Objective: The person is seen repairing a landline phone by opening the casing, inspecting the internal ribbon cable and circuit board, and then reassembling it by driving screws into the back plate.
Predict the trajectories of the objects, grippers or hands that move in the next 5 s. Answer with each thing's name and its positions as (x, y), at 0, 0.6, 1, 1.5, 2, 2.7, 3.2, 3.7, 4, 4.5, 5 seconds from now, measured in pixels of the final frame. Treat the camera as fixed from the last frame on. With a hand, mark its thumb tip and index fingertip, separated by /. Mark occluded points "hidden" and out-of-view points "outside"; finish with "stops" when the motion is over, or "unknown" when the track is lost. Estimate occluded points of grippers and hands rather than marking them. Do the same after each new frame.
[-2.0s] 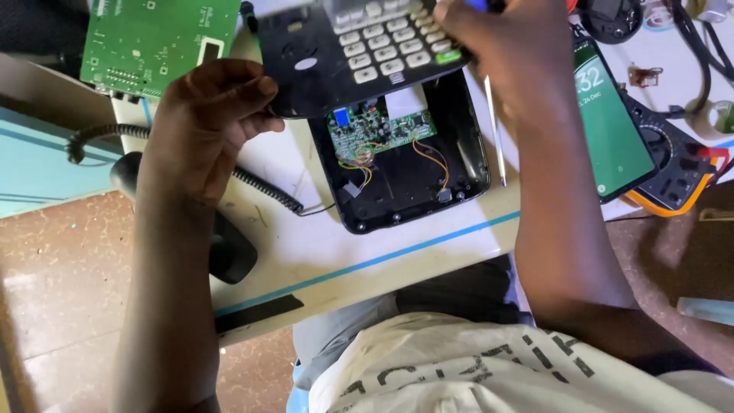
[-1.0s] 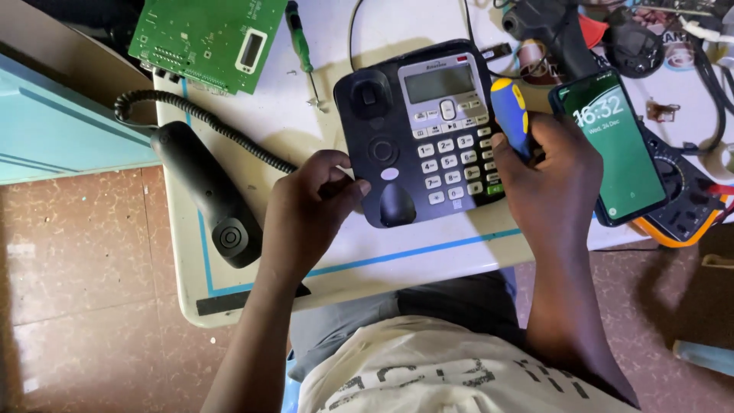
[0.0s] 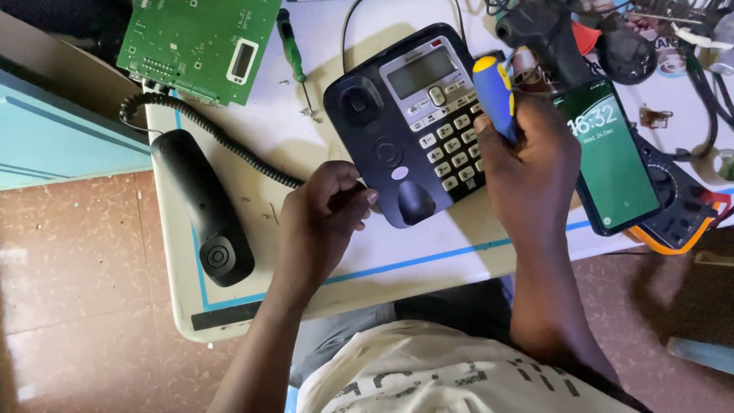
black landline phone body: (411, 126) (413, 143) (414, 142) (412, 143) (417, 140) (414, 139) (416, 139) (418, 139) (458, 172) (480, 202) (469, 188)
blue and yellow screwdriver: (500, 115) (496, 121) (495, 124) (491, 172) (506, 184) (508, 173) (504, 143) (513, 139) (560, 190) (556, 228) (550, 221)
left hand: (370, 198)/(359, 185) (332, 209)/(344, 156) (340, 195)/(341, 157) (375, 236)/(351, 159) (382, 233)/(333, 154) (371, 228)/(334, 147) (382, 226)/(336, 145) (356, 154)/(352, 130) (398, 211)/(380, 159) (420, 222)/(406, 173) (382, 176)/(403, 158)
right hand: (483, 121)/(509, 146) (486, 125)/(488, 92) (489, 133)/(500, 129) (476, 181)/(493, 151) (474, 221)/(495, 134) (484, 191)/(499, 145) (471, 157)/(483, 131) (474, 156)/(489, 112) (516, 187)/(544, 127) (546, 193)/(553, 140) (535, 164)/(541, 131)

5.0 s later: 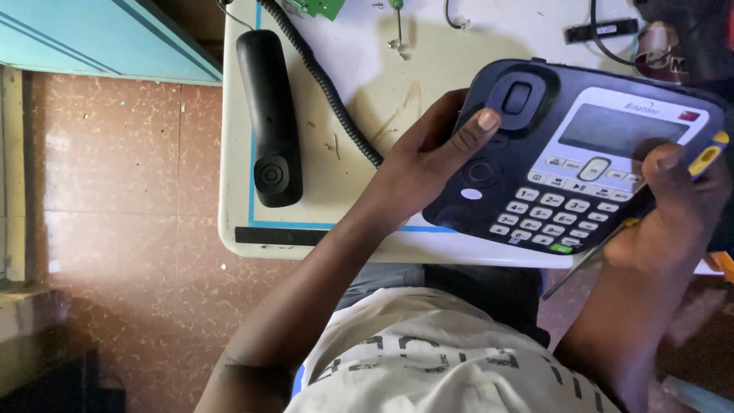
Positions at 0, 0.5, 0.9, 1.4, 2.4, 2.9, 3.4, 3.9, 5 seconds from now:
black landline phone body: (568, 158) (571, 155) (594, 104) (473, 108) (582, 104) (592, 105) (573, 104) (539, 103) (559, 123)
blue and yellow screwdriver: (642, 216) (652, 218) (678, 247) (543, 244) (649, 221) (680, 218) (707, 186) (692, 187) outside
left hand: (489, 117)/(502, 109) (487, 117)/(498, 97) (530, 197)/(508, 83) (467, 195)/(441, 125) (604, 241)/(678, 139) (579, 182)/(612, 25) (508, 101)/(585, 63) (474, 130)/(545, 111) (446, 167)/(498, 162)
right hand: (651, 149)/(667, 114) (633, 156)/(688, 112) (567, 195)/(725, 147) (479, 220)/(491, 182) (588, 224)/(655, 147) (593, 244)/(655, 154) (619, 191)/(669, 118) (661, 167)/(681, 114) outside

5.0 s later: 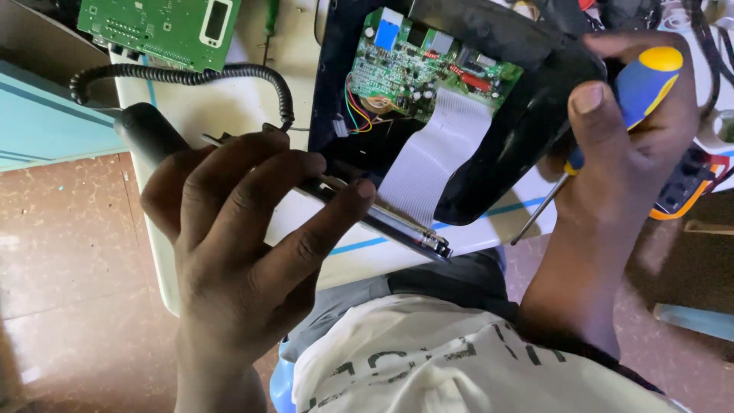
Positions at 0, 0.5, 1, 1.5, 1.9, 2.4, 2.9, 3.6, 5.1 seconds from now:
black landline phone body: (419, 132) (415, 153) (420, 173) (405, 181) (403, 190) (409, 137) (416, 101) (427, 100) (426, 136)
blue and yellow screwdriver: (608, 128) (594, 137) (604, 153) (609, 162) (603, 187) (575, 160) (566, 148) (567, 146) (529, 131)
left hand: (314, 205)/(364, 186) (372, 237)/(390, 233) (343, 302)/(368, 270) (358, 297)/(376, 272) (371, 272)/(377, 278) (390, 198)/(365, 165) (397, 125)/(295, 38) (366, 95)/(310, 10) (345, 91)/(337, 61)
right hand: (585, 84)/(601, 53) (563, 89)/(591, 65) (571, 108)/(601, 75) (546, 145)/(574, 110) (540, 183)/(568, 158) (541, 151)/(566, 104) (555, 128)/(556, 86) (534, 119)/(563, 74) (479, 82)/(511, 42)

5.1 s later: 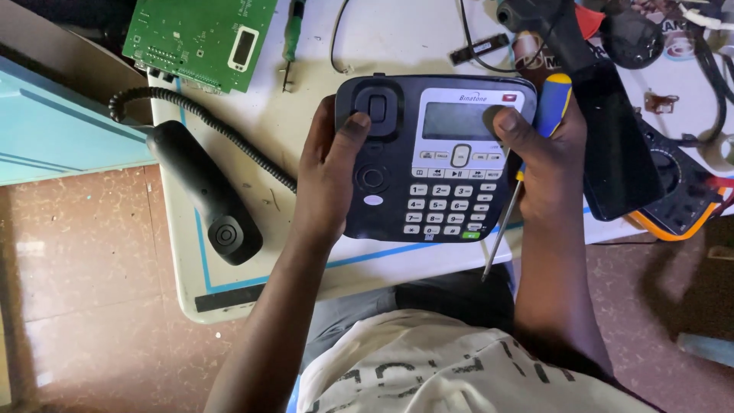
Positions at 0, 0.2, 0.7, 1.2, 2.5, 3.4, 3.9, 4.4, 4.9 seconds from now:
black landline phone body: (434, 158) (443, 151) (429, 151) (419, 151) (381, 113) (390, 109) (407, 109) (400, 124) (392, 86)
blue and yellow screwdriver: (530, 155) (538, 155) (521, 172) (540, 166) (472, 167) (483, 200) stops
left hand: (360, 117)/(353, 90) (372, 142)/(377, 95) (371, 152)/(366, 100) (360, 136)/(359, 125) (367, 145)/(342, 126) (357, 145)/(296, 46) (363, 151)/(314, 72) (365, 176)/(309, 89) (363, 149)/(310, 103)
right hand: (482, 110)/(512, 74) (518, 108)/(526, 78) (479, 150)/(484, 104) (489, 175)/(488, 100) (428, 133)/(427, 80) (447, 132)/(476, 10) (436, 152)/(486, 35) (418, 166)/(444, 65) (425, 142)/(451, 78)

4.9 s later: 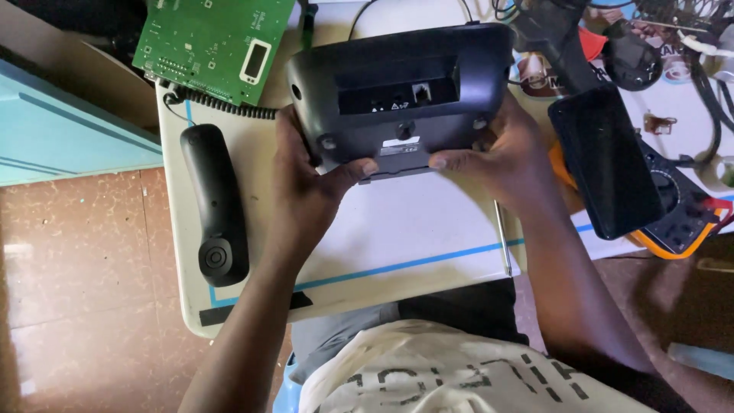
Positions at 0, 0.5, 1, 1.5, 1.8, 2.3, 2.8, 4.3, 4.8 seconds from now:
black landline phone body: (399, 101) (381, 112) (394, 115) (389, 114) (374, 125) (376, 147) stops
blue and yellow screwdriver: (500, 224) (500, 224) (500, 224) (500, 224) (500, 224) (500, 224) (486, 170) (510, 130) (540, 148)
left hand: (373, 165)/(321, 119) (353, 143)/(327, 126) (359, 151)/(353, 124) (358, 156)/(342, 133) (346, 155)/(342, 136) (329, 175)/(294, 170) (228, 227)/(241, 228) (384, 191)/(377, 184) (394, 186)/(389, 183)
right hand: (434, 160)/(460, 97) (444, 146)/(437, 91) (454, 130)/(443, 87) (438, 137)/(437, 90) (439, 126)/(453, 98) (492, 194)/(489, 147) (515, 191)/(514, 150) (494, 124)/(499, 108) (503, 126)/(528, 110)

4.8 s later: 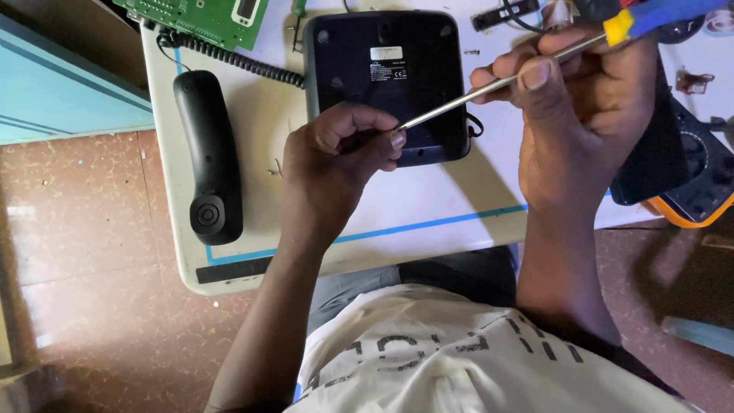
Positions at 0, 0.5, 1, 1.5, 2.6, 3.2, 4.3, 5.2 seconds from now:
blue and yellow screwdriver: hidden hidden (451, 63) (468, 51) (442, 51) (445, 70) (457, 58) (489, 87)
small metal screw: (397, 130) (421, 147) hidden hidden hidden hidden hidden hidden
left hand: (401, 137)/(395, 134) (374, 147)/(409, 112) (371, 144)/(408, 107) (366, 149)/(409, 105) (367, 148)/(411, 106) (364, 152)/(409, 107) (365, 150)/(410, 107) (379, 134)/(410, 104)
right hand: (531, 61)/(560, 44) (494, 90)/(524, 62) (440, 117)/(463, 99) (436, 111)/(498, 98) (425, 116)/(444, 102) (415, 120)/(450, 113) (423, 132)/(427, 94) (412, 125)/(431, 115)

